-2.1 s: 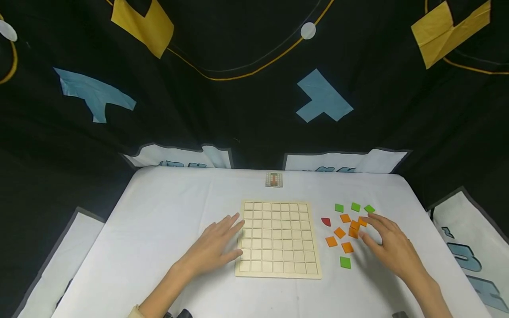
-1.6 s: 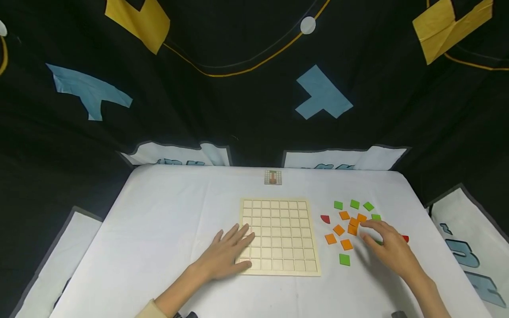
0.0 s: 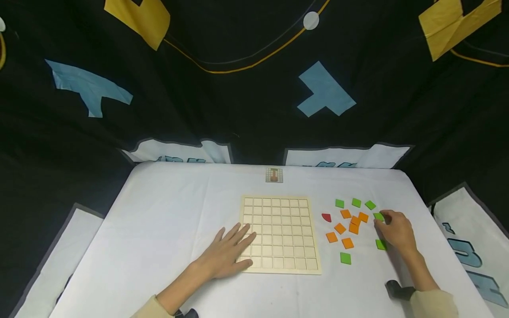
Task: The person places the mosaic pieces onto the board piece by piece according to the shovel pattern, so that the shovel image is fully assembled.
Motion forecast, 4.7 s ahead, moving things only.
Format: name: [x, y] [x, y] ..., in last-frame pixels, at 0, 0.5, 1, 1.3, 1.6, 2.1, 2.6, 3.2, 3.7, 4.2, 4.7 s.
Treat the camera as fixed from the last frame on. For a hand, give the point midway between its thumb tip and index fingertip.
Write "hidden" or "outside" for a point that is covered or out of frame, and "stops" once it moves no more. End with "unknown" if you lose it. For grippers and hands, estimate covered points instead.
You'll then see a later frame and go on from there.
green square tile: [379, 216] [366, 209] [325, 206] [309, 202] [298, 201] [289, 202] [287, 202] stops
right hand: [372, 218] [358, 209] [319, 205] [302, 200] [291, 199] [283, 200] [281, 200] [278, 201] [294, 196] [330, 199] [335, 203]

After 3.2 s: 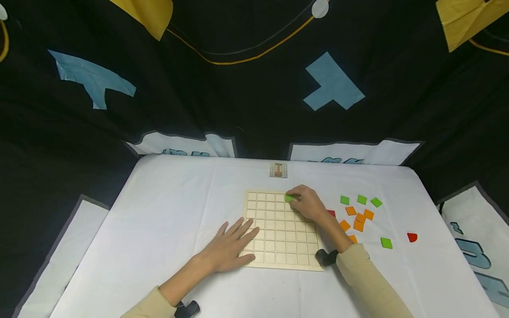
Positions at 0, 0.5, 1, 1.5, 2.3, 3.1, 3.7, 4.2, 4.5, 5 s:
green square tile: [344, 200] [344, 200] [344, 200] [345, 200] [344, 199] [310, 190] [285, 196] [281, 197] stops
right hand: [282, 197] [299, 192] [335, 196] [340, 200] [337, 199] [303, 189] [278, 194] [274, 196] stops

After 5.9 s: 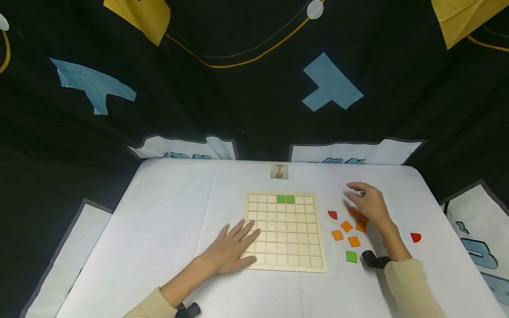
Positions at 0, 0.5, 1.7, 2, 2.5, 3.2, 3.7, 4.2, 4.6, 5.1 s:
green square tile: [364, 200] [364, 199] [339, 192] [317, 190] [288, 191] [273, 197] stops
right hand: [340, 189] [358, 195] [332, 192] [311, 190] [282, 191] [266, 196] [264, 198] [265, 197] [281, 192] [324, 197]

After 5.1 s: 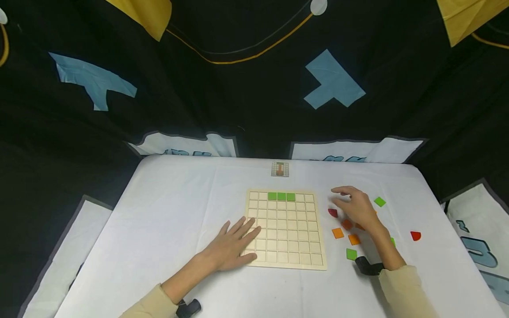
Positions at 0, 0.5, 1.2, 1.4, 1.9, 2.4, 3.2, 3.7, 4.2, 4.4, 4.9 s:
orange square tile: [353, 210] [353, 210] [353, 209] [348, 207] [322, 201] [294, 200] [285, 205] stops
right hand: [325, 195] [344, 209] [345, 208] [340, 206] [315, 199] [286, 199] [276, 204] [273, 204] [273, 204] [273, 204] [292, 199]

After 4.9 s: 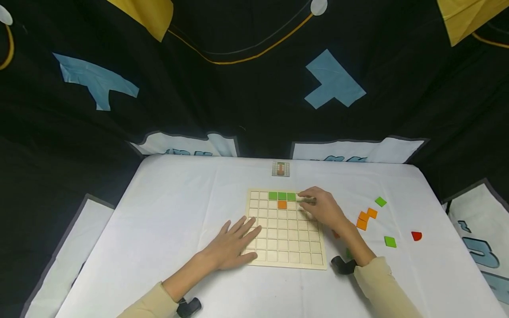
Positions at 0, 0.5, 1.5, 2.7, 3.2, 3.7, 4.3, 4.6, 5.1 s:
orange square tile: [372, 213] [372, 213] [373, 213] [339, 202] [301, 203] [287, 212] [284, 213] stops
right hand: [292, 199] [331, 198] [361, 212] [330, 200] [292, 202] [277, 210] stops

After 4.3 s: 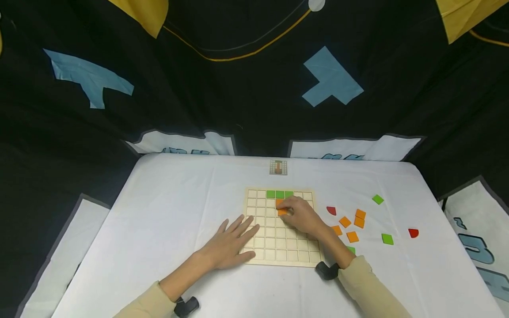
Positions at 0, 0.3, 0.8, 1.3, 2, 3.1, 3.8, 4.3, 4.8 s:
orange square tile: [360, 214] [360, 214] [360, 214] [360, 214] [360, 214] [360, 212] [360, 211] [361, 211] [330, 207]
right hand: [272, 211] [275, 211] [273, 211] [303, 205] [349, 204] [355, 212] [355, 211] [353, 212] [324, 207]

